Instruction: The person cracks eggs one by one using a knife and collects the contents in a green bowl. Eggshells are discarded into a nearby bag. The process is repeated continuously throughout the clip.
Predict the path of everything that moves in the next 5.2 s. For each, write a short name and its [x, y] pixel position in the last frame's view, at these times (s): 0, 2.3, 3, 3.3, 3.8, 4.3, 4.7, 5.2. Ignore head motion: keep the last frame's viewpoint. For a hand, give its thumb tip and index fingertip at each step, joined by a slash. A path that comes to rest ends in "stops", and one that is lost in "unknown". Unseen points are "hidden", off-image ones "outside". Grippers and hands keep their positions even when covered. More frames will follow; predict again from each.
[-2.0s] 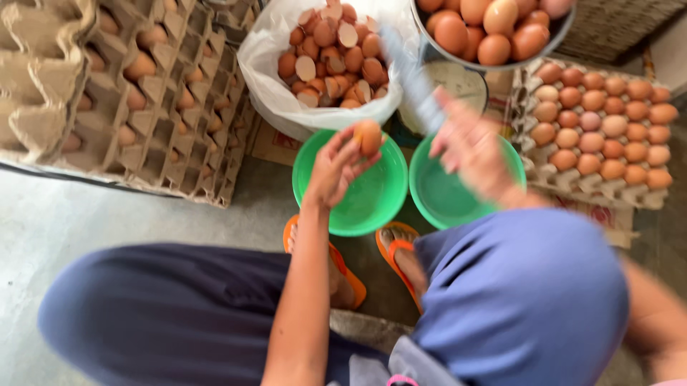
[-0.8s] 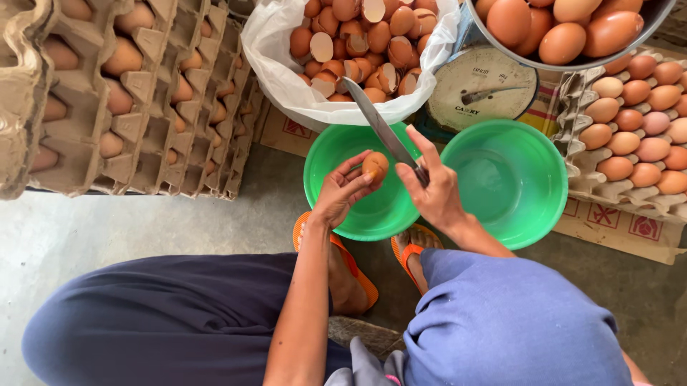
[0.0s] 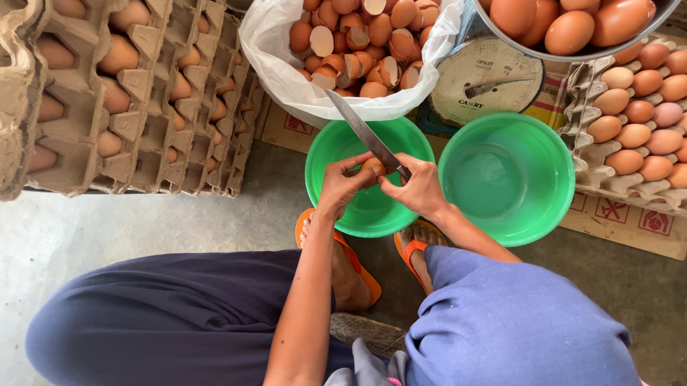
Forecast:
kitchen knife with dark handle: [374, 142] [464, 144] [424, 120] [396, 127] [392, 124] [376, 128] stops
brown egg: hidden [532, 2] [382, 120] [378, 132] [371, 139] [369, 162] [367, 164] [358, 166]
left hand: [372, 171]/[372, 155] [534, 28]/outside [390, 132]/[381, 99] [382, 147]/[376, 115] [371, 155]/[370, 132] [378, 182]/[370, 148] [376, 181]/[366, 146] [360, 184]/[359, 148]
right hand: [380, 179]/[386, 164] [444, 182]/[451, 166] [446, 164]/[448, 130] [423, 164]/[418, 130] [414, 160]/[414, 124] [381, 168]/[381, 157] stops

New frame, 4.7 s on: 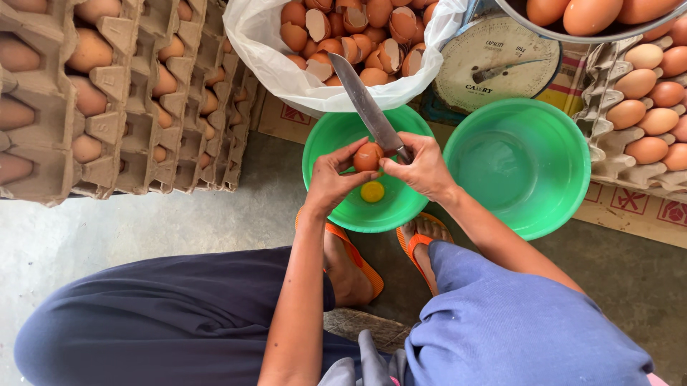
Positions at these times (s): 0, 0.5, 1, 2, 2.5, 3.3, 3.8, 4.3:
kitchen knife with dark handle: [377, 120] [377, 123] [388, 124] [449, 107] [456, 113] [388, 122] [395, 113] [385, 128]
brown egg: hidden hidden hidden hidden hidden [381, 134] [386, 144] [383, 157]
left hand: [378, 176]/[367, 138] [361, 178]/[359, 140] [370, 181]/[366, 149] unknown
right hand: [382, 163]/[379, 152] [387, 163]/[382, 148] [389, 166]/[387, 146] [430, 143]/[433, 116] [444, 151]/[439, 133] [419, 157]/[412, 125] [395, 156]/[403, 139] [394, 171]/[398, 154]

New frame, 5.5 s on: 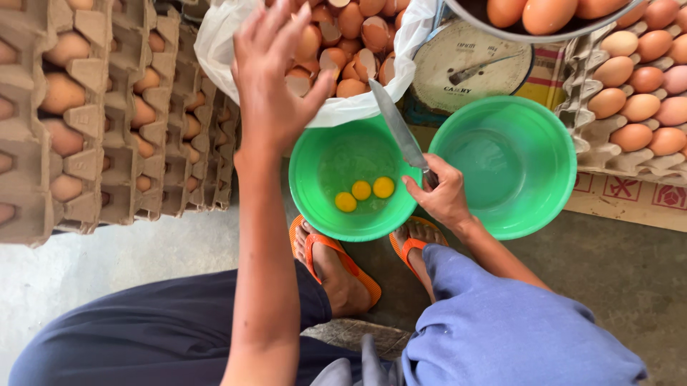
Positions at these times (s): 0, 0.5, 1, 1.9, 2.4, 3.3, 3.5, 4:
kitchen knife with dark handle: [406, 139] [412, 151] [423, 153] [388, 149] [386, 153] [377, 162] [382, 152] [374, 154]
left hand: [331, 67]/[314, 20] [466, 16]/[448, 2] unknown
right hand: [405, 180]/[409, 160] [407, 181]/[411, 163] [428, 184]/[429, 174] [415, 188]/[407, 157] [414, 190]/[406, 161] [408, 197]/[399, 167] [408, 192]/[406, 159] [382, 190]/[386, 171]

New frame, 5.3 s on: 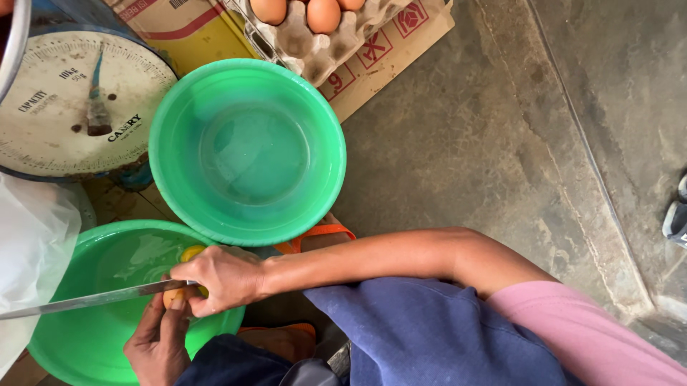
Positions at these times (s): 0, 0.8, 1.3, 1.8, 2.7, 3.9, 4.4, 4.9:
kitchen knife with dark handle: [113, 295] [110, 299] [99, 302] [101, 300] [100, 305] [105, 307] [99, 307] [99, 306]
brown egg: [177, 296] [177, 305] [165, 314] [163, 307] hidden hidden hidden hidden
left hand: [177, 302]/[166, 284] [175, 312]/[162, 293] [184, 323]/[148, 296] [176, 313]/[147, 290] [56, 306]/[24, 274] [8, 132]/[12, 118] outside/[16, 89] outside
right hand: [187, 306]/[179, 284] [186, 308]/[184, 289] [192, 296]/[165, 283] [190, 295]/[163, 284] [187, 304]/[166, 287] stops

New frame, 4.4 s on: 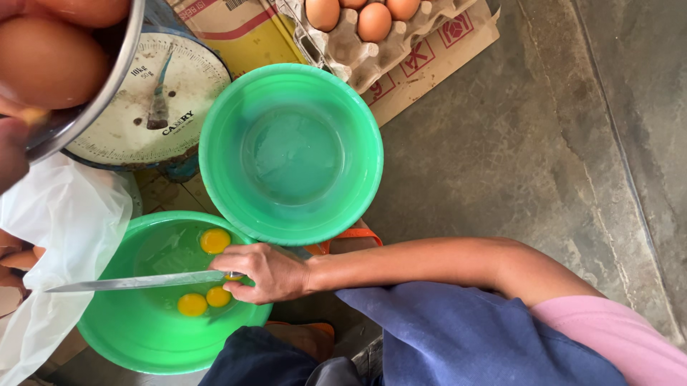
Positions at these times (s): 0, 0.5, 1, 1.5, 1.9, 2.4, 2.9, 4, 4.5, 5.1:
kitchen knife with dark handle: [152, 281] [153, 280] [158, 277] [150, 268] [145, 272] [149, 274] [157, 271] [170, 279] [200, 273] [129, 331]
brown egg: hidden [19, 66] [81, 339] [126, 310] [171, 292] [176, 287] [178, 285] [181, 284] [179, 298] [178, 302]
left hand: [90, 82]/[115, 76] [75, 169]/[73, 142] [122, 333]/[104, 310] [133, 326]/[117, 310] [175, 307]/[158, 289] [180, 305]/[162, 281] [181, 302]/[163, 280] [190, 299]/[169, 278] [189, 316]/[175, 289] [187, 321]/[172, 294]
right hand: [232, 287]/[215, 273] [233, 285]/[216, 272] [224, 285]/[215, 271] [218, 275]/[184, 251] [216, 277]/[176, 258] [225, 276]/[177, 260] [229, 272]/[182, 261] [235, 276]/[189, 268] [252, 271]/[217, 268] [211, 306]/[141, 328]

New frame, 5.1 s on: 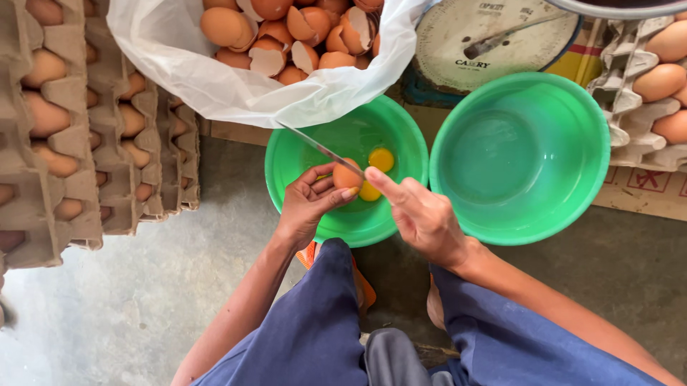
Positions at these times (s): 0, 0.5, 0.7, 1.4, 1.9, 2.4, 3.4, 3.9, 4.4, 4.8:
kitchen knife with dark handle: [346, 164] [347, 147] [337, 150] [337, 144] [352, 149] [357, 152] [376, 126] [372, 140] [373, 139] [360, 149]
brown egg: [347, 175] [349, 176] [346, 181] [345, 182] [337, 183] [374, 185] hidden hidden hidden hidden
left hand: [347, 193]/[341, 166] [347, 197]/[344, 164] [348, 203]/[344, 164] [353, 201]/[341, 156] [334, 206]/[334, 158] [312, 188]/[320, 162] [269, 16]/outside outside outside [325, 191]/[305, 141]
right hand: [394, 200]/[370, 170] [366, 187]/[367, 149] [353, 187]/[358, 165] [356, 188]/[359, 170] [374, 193]/[371, 177] [379, 195]/[378, 173] [387, 183]/[384, 160] [385, 193]/[381, 169] [386, 188]/[383, 173] [392, 184]/[388, 142]

